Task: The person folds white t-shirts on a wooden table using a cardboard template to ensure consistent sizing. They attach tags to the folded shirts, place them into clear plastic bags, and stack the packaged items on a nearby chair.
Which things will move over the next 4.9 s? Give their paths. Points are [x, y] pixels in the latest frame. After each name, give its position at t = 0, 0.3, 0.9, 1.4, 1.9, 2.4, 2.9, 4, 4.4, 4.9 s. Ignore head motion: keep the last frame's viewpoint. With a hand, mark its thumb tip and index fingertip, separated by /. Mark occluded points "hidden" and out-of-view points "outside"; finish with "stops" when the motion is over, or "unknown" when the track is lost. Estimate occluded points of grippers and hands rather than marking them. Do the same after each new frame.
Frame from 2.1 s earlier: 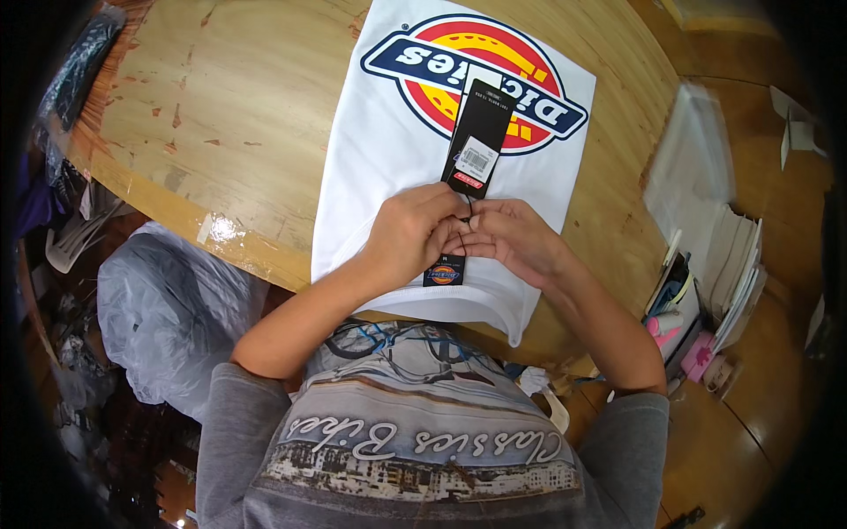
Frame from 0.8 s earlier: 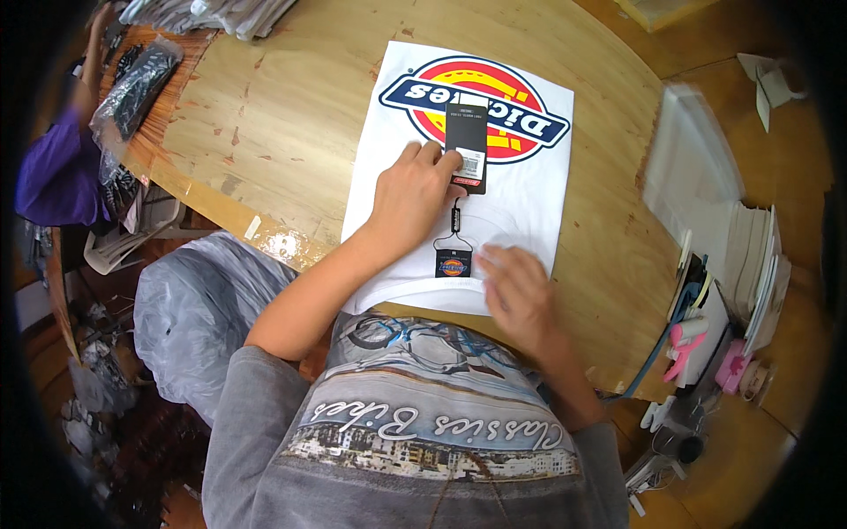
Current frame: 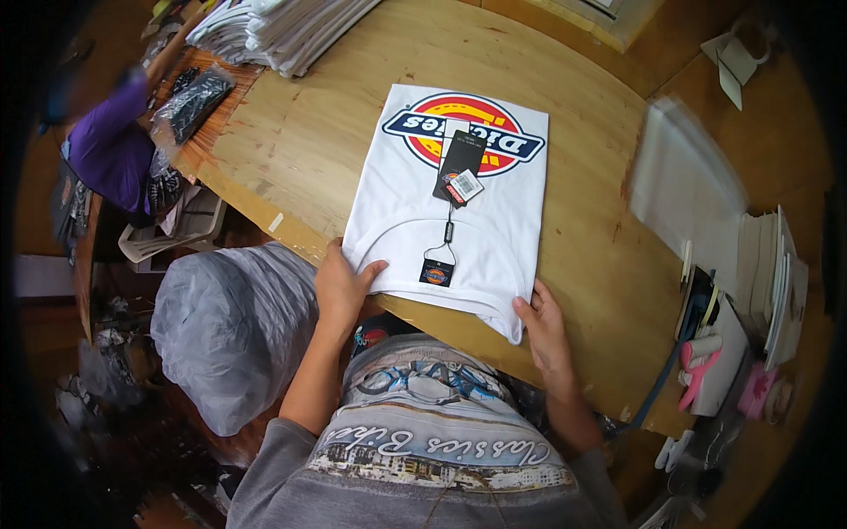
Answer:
folded white Dickies shirt with hang tags: [453, 205] [450, 201] outside outside stops
white sleeveless Dickies shirt: hidden hidden hidden [503, 469] [503, 469] [506, 461] outside outside outside outside
left hand: [379, 263]/[339, 240] [376, 265]/[339, 238] [180, 0]/outside [215, 17]/[219, 11] [450, 229]/[456, 206] [424, 389]/[443, 397] [490, 519]/outside [419, 500]/[430, 500] [498, 459]/[516, 443] outside
right hand: [517, 296]/[525, 274] [520, 278]/[514, 262] outside [332, 77]/[341, 59] [429, 416]/[432, 415] [437, 402]/[435, 400] outside [381, 512]/[400, 516] [346, 519]/[355, 522] outside

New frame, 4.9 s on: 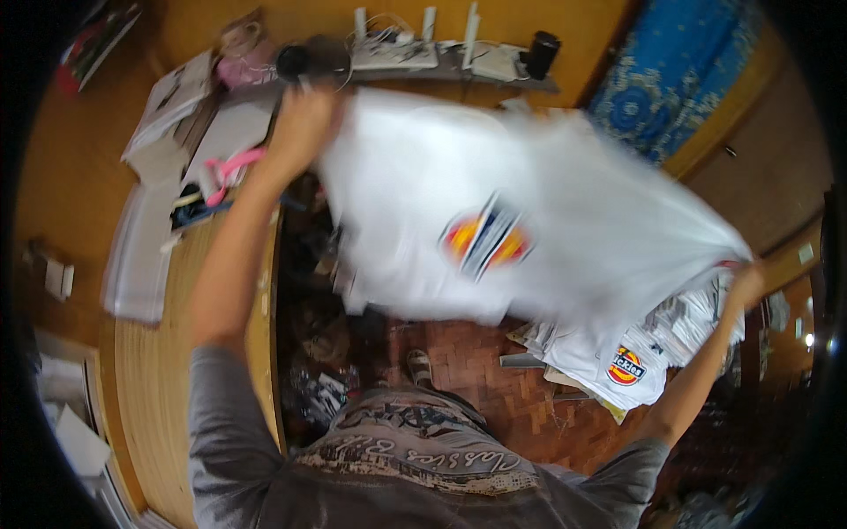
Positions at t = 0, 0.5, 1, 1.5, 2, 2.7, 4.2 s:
white sleeveless Dickies shirt: [510, 218] [477, 356] [360, 369] [205, 422] [83, 445] [214, 440] [187, 413]
left hand: [329, 124]/[325, 122] [315, 357]/[310, 344] outside unknown
right hand: [734, 260]/[734, 259] [654, 309]/[653, 300] [553, 80]/[541, 67] [168, 100]/[168, 105] [152, 73]/[144, 71] [289, 199]/[286, 200] [150, 246]/[149, 242]

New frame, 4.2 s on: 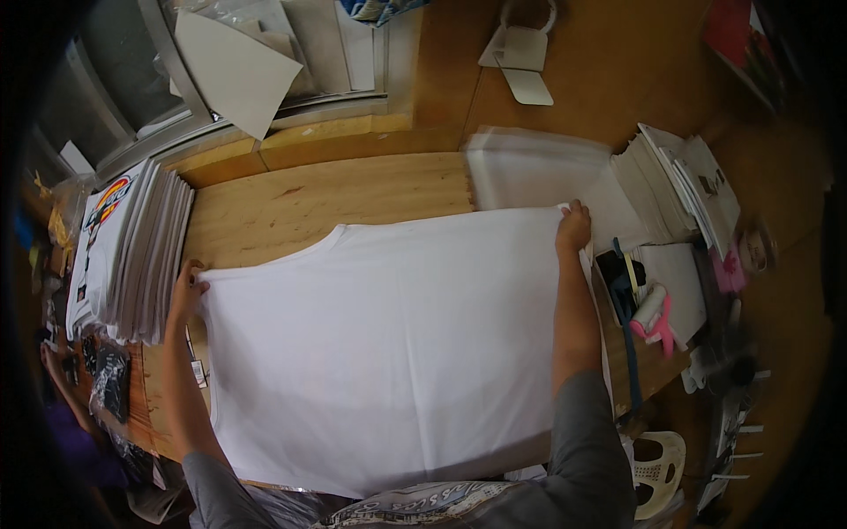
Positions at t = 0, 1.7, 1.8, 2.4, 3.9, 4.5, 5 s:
white sleeveless Dickies shirt: [397, 350] [462, 340] stops
bundle of plastic-bagged white shirts: [695, 183] [695, 183] [700, 183] [689, 175] [516, 509] outside outside
left hand: [205, 288]/[199, 270] [453, 420]/[451, 389] [454, 420]/[452, 389] [451, 421]/[449, 392] [455, 482]/[467, 450] outside unknown
right hand: [567, 209]/[571, 206] [675, 202]/[680, 201] [677, 203]/[682, 200] [711, 213]/[706, 220] outside/[572, 498] outside outside

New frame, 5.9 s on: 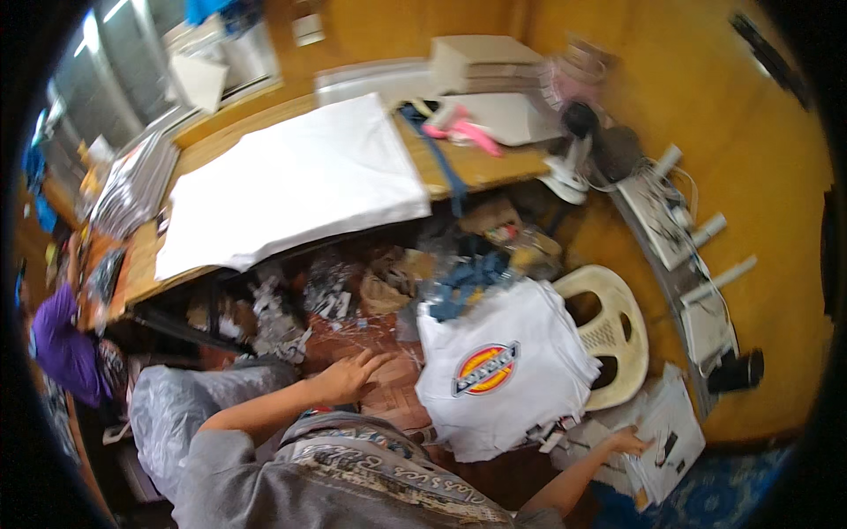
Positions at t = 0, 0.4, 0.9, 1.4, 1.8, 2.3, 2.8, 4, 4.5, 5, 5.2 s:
white sleeveless Dickies shirt: [291, 179] [291, 179] [291, 179] [291, 179] [291, 179] [291, 179] [291, 179] [291, 179] [294, 195] [261, 200] [269, 204]
brown cardboard sheet: [483, 48] [483, 48] [483, 48] [483, 48] [483, 48] [488, 49] [280, 142] [205, 216] [197, 209] stops
small white thread snips: [395, 106] [395, 106] [395, 106] [407, 101] [415, 94] stops
left hand: [373, 386]/[390, 351] [176, 273]/[172, 261] [178, 263]/[172, 252] [184, 253]/[178, 243] [183, 256]/[178, 247] [184, 254]/[179, 245] [278, 165]/[280, 171] [211, 235]/[202, 230] [223, 223]/[211, 220] [231, 206]/[224, 195] [236, 207]/[244, 198]
right hand: [641, 413]/[657, 411] [433, 249]/[432, 242] [394, 165]/[395, 162] [400, 99]/[403, 94] [483, 67]/[493, 66] [493, 62]/[498, 60] [297, 164]/[290, 163] [264, 191]/[273, 175] [265, 145]/[264, 134] [255, 192]/[252, 192] [292, 175]/[293, 178]

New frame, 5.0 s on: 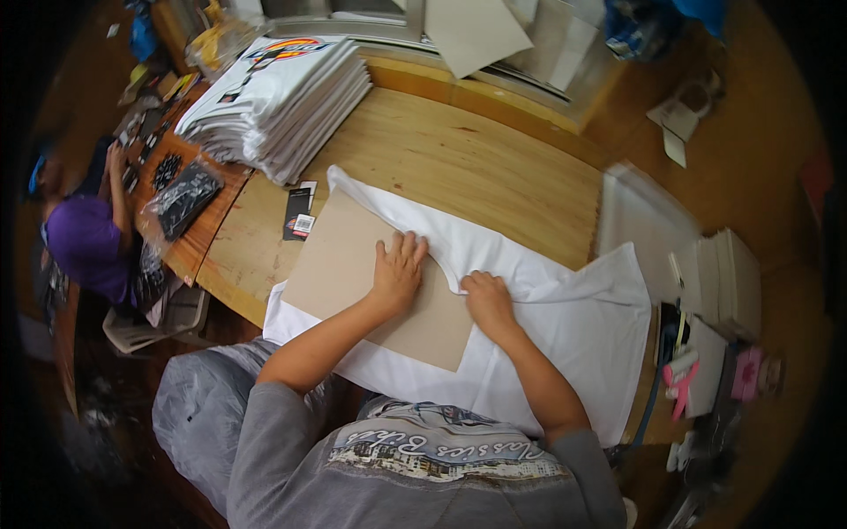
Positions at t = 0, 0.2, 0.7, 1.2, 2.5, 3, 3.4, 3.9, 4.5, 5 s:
white sleeveless Dickies shirt: [483, 324] [474, 310] [471, 317] [460, 304] [471, 316] [469, 306] [477, 286] [479, 289] [478, 294] [477, 298]
left hand: [427, 271]/[425, 246] [436, 285]/[454, 278] [442, 286]/[452, 278] [442, 283]/[446, 281] [373, 382]/[402, 383] [412, 361]/[418, 348] [445, 290]/[433, 284] [447, 290]/[439, 281] [456, 288]/[454, 280] [341, 318]/[360, 289]
right hand: [475, 286]/[470, 282] [524, 283]/[520, 283] [653, 358]/[656, 350] [581, 294]/[591, 281] [600, 447]/[609, 442] [643, 415]/[652, 403] [639, 342]/[643, 342] [631, 392]/[650, 378] [553, 346]/[575, 324] [451, 326]/[466, 294]

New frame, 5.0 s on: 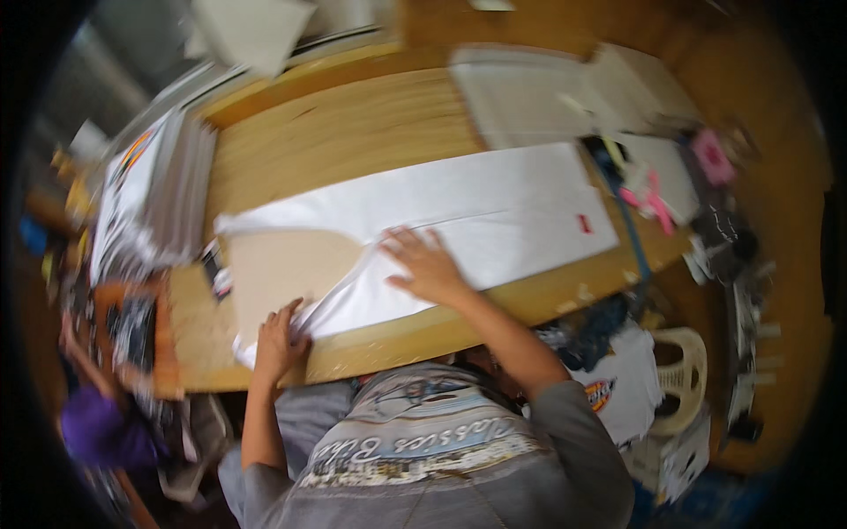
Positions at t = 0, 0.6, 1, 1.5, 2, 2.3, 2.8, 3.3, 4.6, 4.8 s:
white sleeveless Dickies shirt: [417, 245] [411, 223] [411, 223] [399, 264] [399, 264] [409, 265] [382, 276] [381, 277] [381, 279] [376, 269]
left hand: [301, 337]/[297, 301] [241, 323]/[218, 316] [237, 336]/[210, 344] [220, 342]/[191, 347] [349, 299]/[332, 270] [531, 261]/[531, 242] [532, 219]/[522, 224] [541, 254]/[535, 215] [562, 309]/[556, 294] [575, 289]/[577, 273]

